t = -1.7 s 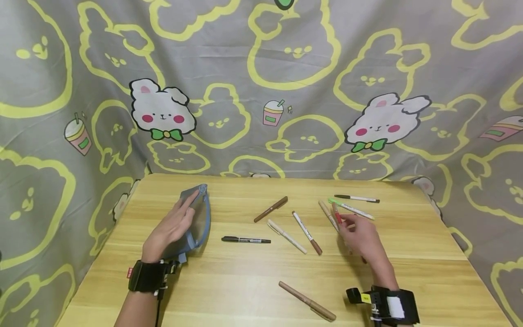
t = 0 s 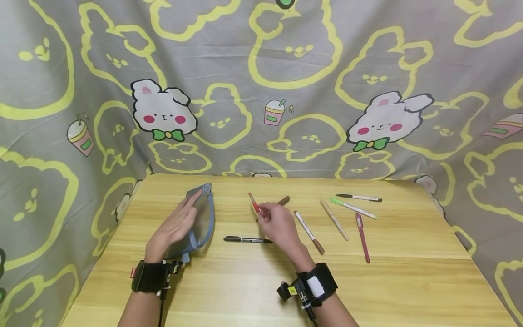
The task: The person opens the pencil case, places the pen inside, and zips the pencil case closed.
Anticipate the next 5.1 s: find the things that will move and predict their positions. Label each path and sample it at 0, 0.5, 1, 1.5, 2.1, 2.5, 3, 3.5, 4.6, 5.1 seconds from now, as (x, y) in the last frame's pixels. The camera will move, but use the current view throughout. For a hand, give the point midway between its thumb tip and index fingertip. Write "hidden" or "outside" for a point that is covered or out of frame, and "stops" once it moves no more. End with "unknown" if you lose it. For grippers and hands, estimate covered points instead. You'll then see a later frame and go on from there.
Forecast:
red pen: (259, 212) (241, 214) (220, 214) (212, 214) hidden hidden hidden hidden hidden hidden
right hand: (264, 213) (244, 215) (225, 216) (216, 216) (230, 219) (255, 224) (302, 205) (353, 198) (371, 232) (369, 232)

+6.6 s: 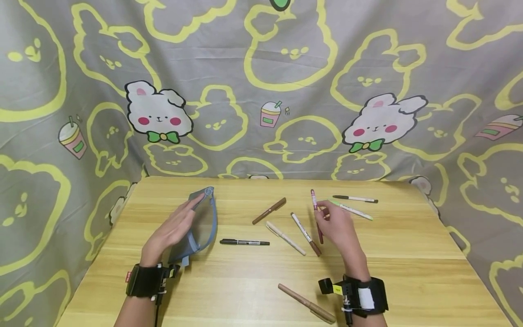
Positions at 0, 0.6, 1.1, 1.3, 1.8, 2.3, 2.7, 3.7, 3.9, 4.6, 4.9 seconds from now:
magenta pen: (317, 217) (294, 220) (282, 220) (280, 219) (271, 218) (248, 218) (232, 220) (213, 221) hidden hidden hidden
right hand: (322, 209) (297, 218) (287, 219) (284, 219) (274, 218) (253, 218) (237, 219) (216, 222) (219, 219) (252, 225) (265, 238)

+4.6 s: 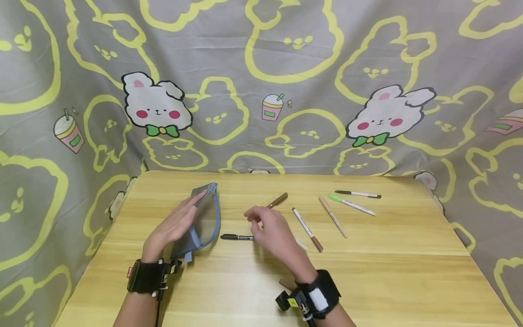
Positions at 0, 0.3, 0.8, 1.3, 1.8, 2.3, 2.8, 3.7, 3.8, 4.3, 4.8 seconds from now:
thick light brown pen: (288, 285) (288, 285) (288, 285) (288, 285) (287, 291) (287, 292) (286, 272) (281, 245) (279, 242) (253, 232) (228, 222)
right hand: (253, 220) (267, 234) (279, 254) (294, 287) (297, 293) (292, 291) (296, 275) (285, 242) (282, 239) (256, 229) (231, 221)

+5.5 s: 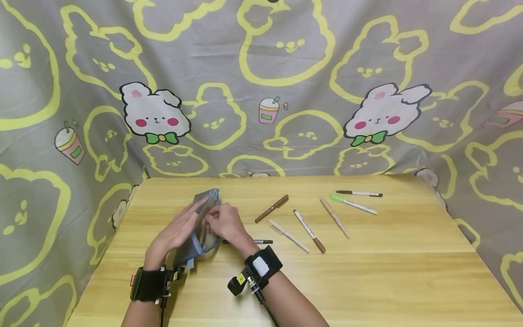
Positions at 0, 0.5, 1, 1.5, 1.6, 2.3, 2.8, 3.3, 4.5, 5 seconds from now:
white pen with black cap: (360, 193) (360, 193) (360, 193) (360, 193) (360, 193) (360, 193) (358, 192) (360, 189) (321, 196) (291, 209)
right hand: (212, 219) (224, 218) (258, 228) (305, 202) (315, 197) (362, 191) (365, 194) (369, 193) (327, 199) (296, 212)

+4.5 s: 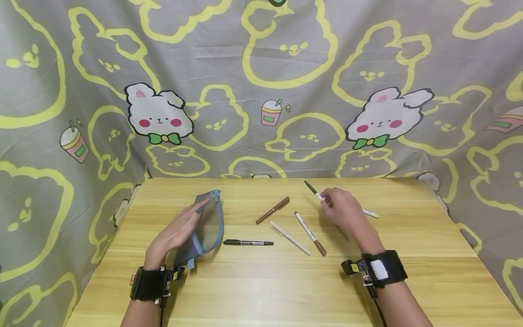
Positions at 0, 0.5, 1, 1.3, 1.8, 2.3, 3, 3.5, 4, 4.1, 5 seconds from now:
white pen with black cap: (322, 199) (292, 211) (262, 220) (252, 221) (226, 224) (211, 222) hidden hidden hidden hidden hidden
right hand: (328, 201) (296, 214) (268, 222) (257, 222) (233, 226) (215, 223) (229, 215) (270, 196) (317, 185) (323, 185) (357, 204)

